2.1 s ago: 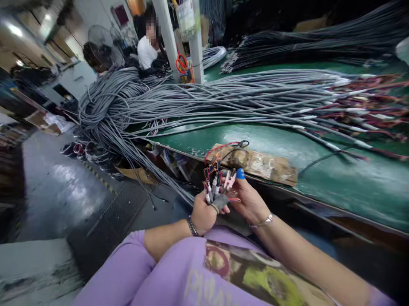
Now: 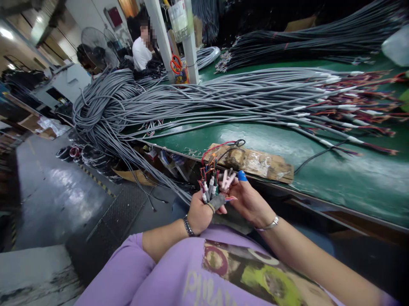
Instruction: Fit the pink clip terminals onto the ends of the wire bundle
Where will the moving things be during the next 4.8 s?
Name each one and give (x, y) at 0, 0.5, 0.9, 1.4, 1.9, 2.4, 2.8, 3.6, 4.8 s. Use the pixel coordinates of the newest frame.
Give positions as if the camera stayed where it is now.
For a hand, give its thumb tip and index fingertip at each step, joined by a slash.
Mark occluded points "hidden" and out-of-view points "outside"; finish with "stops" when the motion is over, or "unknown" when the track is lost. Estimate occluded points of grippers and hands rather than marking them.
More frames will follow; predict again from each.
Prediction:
grey cable bundle with coloured wire ends: (210, 190) (206, 189) (209, 188) (206, 193) (213, 194) (209, 195) (199, 192) (197, 191) (211, 188)
left hand: (226, 195)/(224, 209) (220, 194)/(221, 206) (223, 192)/(222, 199) (220, 197)/(218, 207) (230, 208)/(222, 214) (227, 205)/(222, 212) (214, 196)/(216, 206) (210, 193)/(212, 203) (228, 195)/(226, 205)

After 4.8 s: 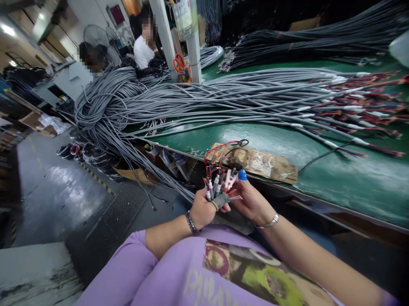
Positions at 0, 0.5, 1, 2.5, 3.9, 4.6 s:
left hand: (231, 195)/(228, 205) (236, 210)/(227, 214) (231, 203)/(224, 211) (230, 198)/(225, 208) (228, 199)/(224, 208) (229, 194)/(224, 204)
right hand: (241, 170)/(219, 181) (225, 201)/(224, 206) (227, 199)/(223, 200) (241, 170)/(227, 181) (230, 197)/(230, 200) (235, 175)/(229, 187)

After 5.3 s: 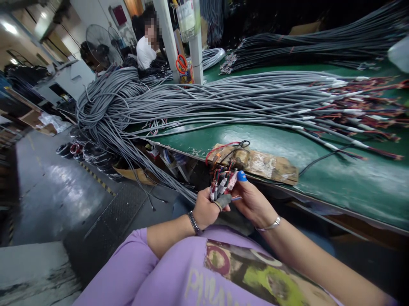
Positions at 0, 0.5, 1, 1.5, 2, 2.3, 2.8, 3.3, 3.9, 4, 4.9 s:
grey cable bundle with coloured wire ends: (218, 189) (219, 192) (211, 190) (207, 190) (209, 191) (208, 191) (209, 191) (216, 188) stops
left hand: (234, 195)/(227, 204) (236, 207)/(227, 211) (228, 196)/(223, 205) (224, 197)/(222, 208) (227, 197)/(223, 208) (225, 196)/(222, 207) (225, 197)/(222, 207) (237, 198)/(230, 203) (233, 196)/(227, 201) stops
right hand: (239, 171)/(227, 184) (223, 197)/(222, 201) (229, 199)/(229, 201) (223, 195)/(226, 200) (223, 192)/(223, 198) (224, 191)/(229, 197) (226, 193)/(231, 199) (238, 174)/(229, 183) (239, 174)/(229, 183) stops

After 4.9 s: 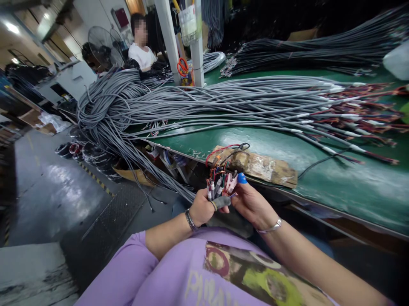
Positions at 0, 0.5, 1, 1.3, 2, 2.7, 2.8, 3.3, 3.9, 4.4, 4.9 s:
grey cable bundle with coloured wire ends: (216, 190) (210, 194) (215, 195) (213, 194) (208, 194) (216, 189) (214, 190) (222, 198) (216, 197) (206, 190) (217, 189)
left hand: (233, 199)/(227, 204) (227, 202)/(223, 210) (232, 204)/(224, 212) (230, 203)/(223, 211) (224, 198)/(222, 209) (233, 196)/(227, 204) (231, 197)/(226, 203) (237, 213)/(226, 217) (233, 208)/(224, 214) (221, 194)/(219, 204) (235, 196)/(228, 201)
right hand: (239, 173)/(226, 184) (238, 185)/(229, 193) (224, 199)/(224, 200) (225, 199)/(226, 201) (236, 185)/(231, 191) (241, 173)/(224, 179) (242, 174)/(225, 182) (225, 200)/(224, 205) (224, 201)/(225, 203) (237, 185)/(233, 191) (236, 174)/(227, 184)

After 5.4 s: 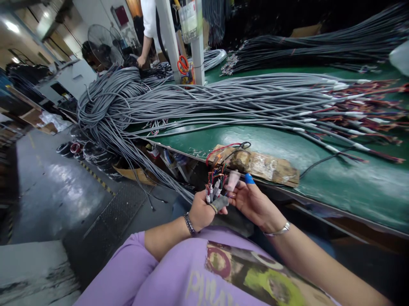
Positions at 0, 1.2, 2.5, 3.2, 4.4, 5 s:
grey cable bundle with coloured wire ends: (214, 191) (213, 189) (215, 199) (192, 191) (218, 198) (202, 190)
left hand: (230, 197)/(225, 205) (230, 195)/(224, 201) (229, 213)/(226, 211) (205, 195)/(209, 199) (229, 211)/(222, 212) (217, 196)/(213, 206)
right hand: (244, 174)/(231, 185) (242, 173)/(231, 181) (219, 203)/(218, 203) (220, 206)/(218, 208) (221, 201)/(222, 201) (223, 200)/(223, 204)

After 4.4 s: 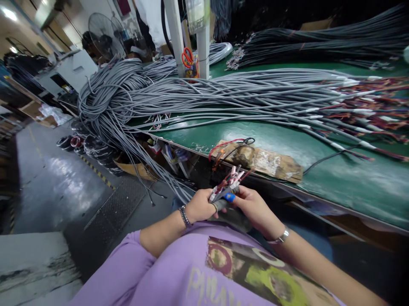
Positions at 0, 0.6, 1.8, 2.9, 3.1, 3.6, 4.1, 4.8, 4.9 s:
grey cable bundle with coloured wire ends: (220, 192) (204, 185) (216, 185) (215, 187) (217, 187) (216, 183) (217, 184) stops
left hand: (231, 205)/(224, 206) (220, 190)/(214, 200) (232, 197)/(222, 201) (231, 195)/(222, 204) (234, 193)/(225, 202) (233, 186)/(225, 198) (234, 188)/(226, 199) stops
right hand: (223, 195)/(224, 196) (225, 194)/(225, 198) (242, 173)/(233, 181) (240, 172)/(232, 179) (239, 173)/(232, 182) (240, 171)/(235, 178) stops

